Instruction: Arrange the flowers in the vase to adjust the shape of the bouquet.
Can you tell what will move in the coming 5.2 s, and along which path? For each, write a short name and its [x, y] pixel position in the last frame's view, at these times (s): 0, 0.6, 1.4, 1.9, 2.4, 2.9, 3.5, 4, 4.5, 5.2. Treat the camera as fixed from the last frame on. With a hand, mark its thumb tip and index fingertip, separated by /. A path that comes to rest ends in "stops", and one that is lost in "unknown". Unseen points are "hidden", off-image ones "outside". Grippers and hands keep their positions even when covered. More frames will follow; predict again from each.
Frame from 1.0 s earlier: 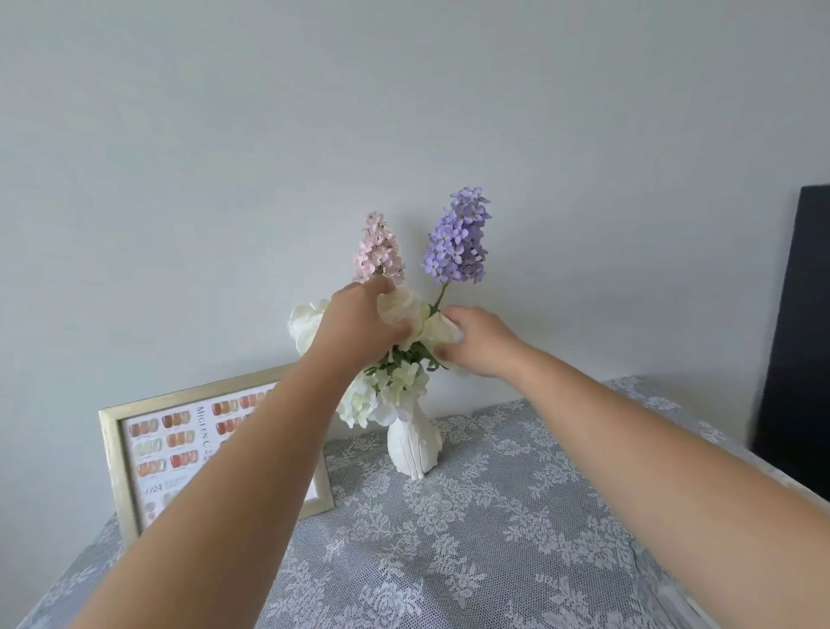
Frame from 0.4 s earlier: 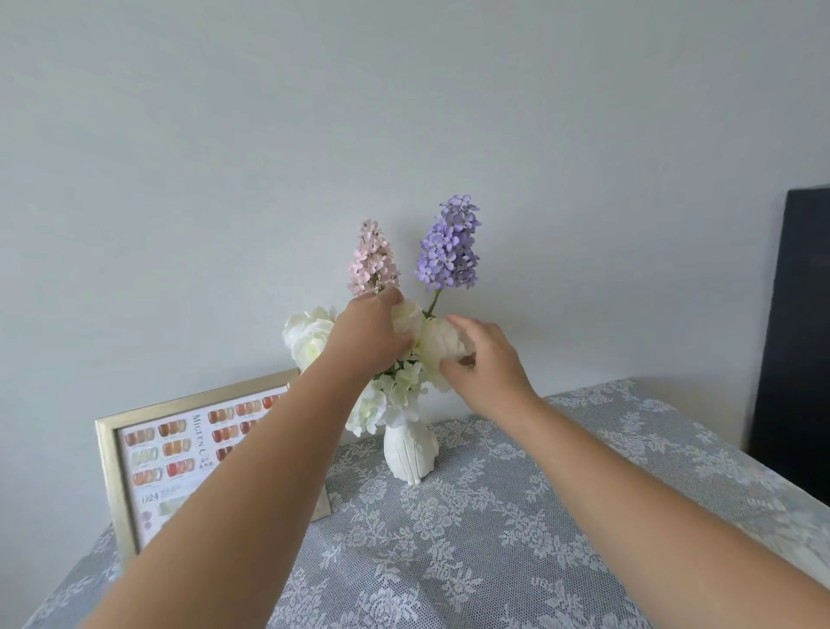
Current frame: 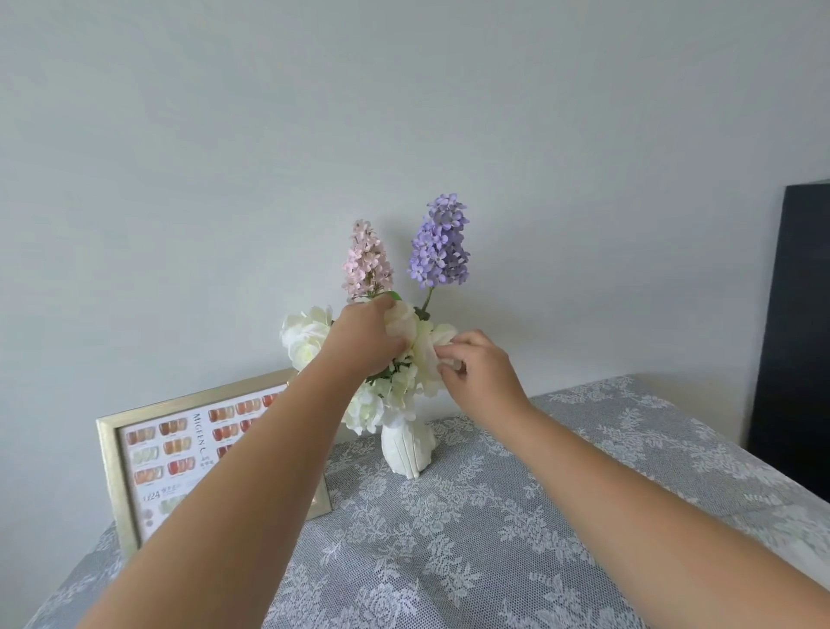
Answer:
bunch of white roses and hydrangea: [383, 362] [384, 358] [378, 352] [385, 345] [387, 349] stops
purple lilac stem: [440, 245] [440, 245] [440, 245] [440, 242] [437, 242] [422, 239] [394, 246] [397, 245] [427, 248] [424, 251]
left hand: [402, 339]/[394, 298] [323, 342]/[313, 319] [306, 364]/[281, 335] [330, 317]/[325, 300] [329, 323]/[331, 313] [327, 321]/[325, 317] [335, 319]/[332, 322] [333, 318]/[332, 319] [291, 341]/[276, 323] [345, 347]/[315, 331]
right hand: [443, 364]/[434, 351] [446, 350]/[445, 311] [454, 295]/[446, 286] [430, 299]/[427, 291] [435, 299]/[431, 295] [408, 266]/[416, 238] [402, 250]/[401, 242] [399, 251]/[397, 240] [434, 268]/[446, 235] [403, 360]/[399, 318]

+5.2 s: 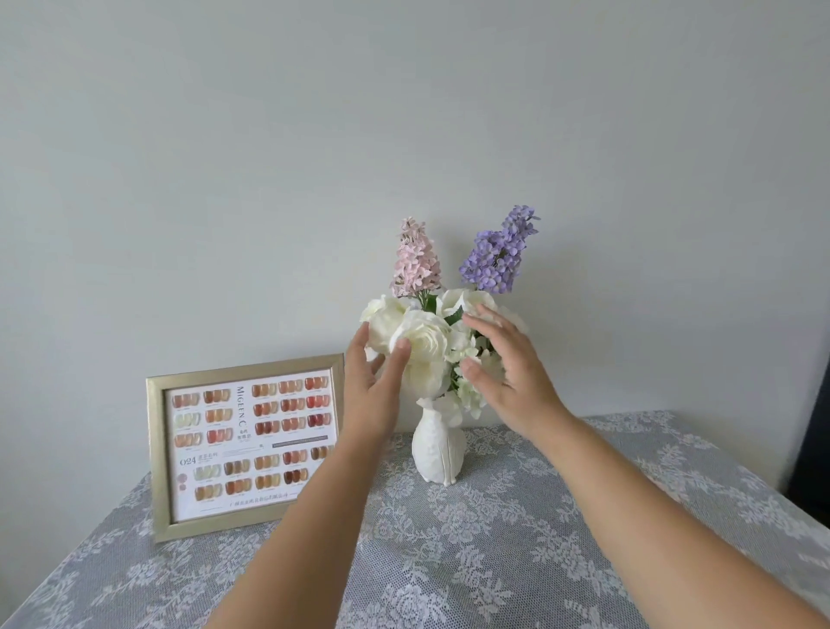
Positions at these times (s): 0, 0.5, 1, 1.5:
left hand: [410, 342]/[375, 321] [397, 340]/[406, 319] [423, 316]/[409, 298] [398, 320]/[401, 294]
right hand: [461, 362]/[462, 320] [470, 378]/[457, 323] [460, 363]/[460, 317] [492, 352]/[493, 307]

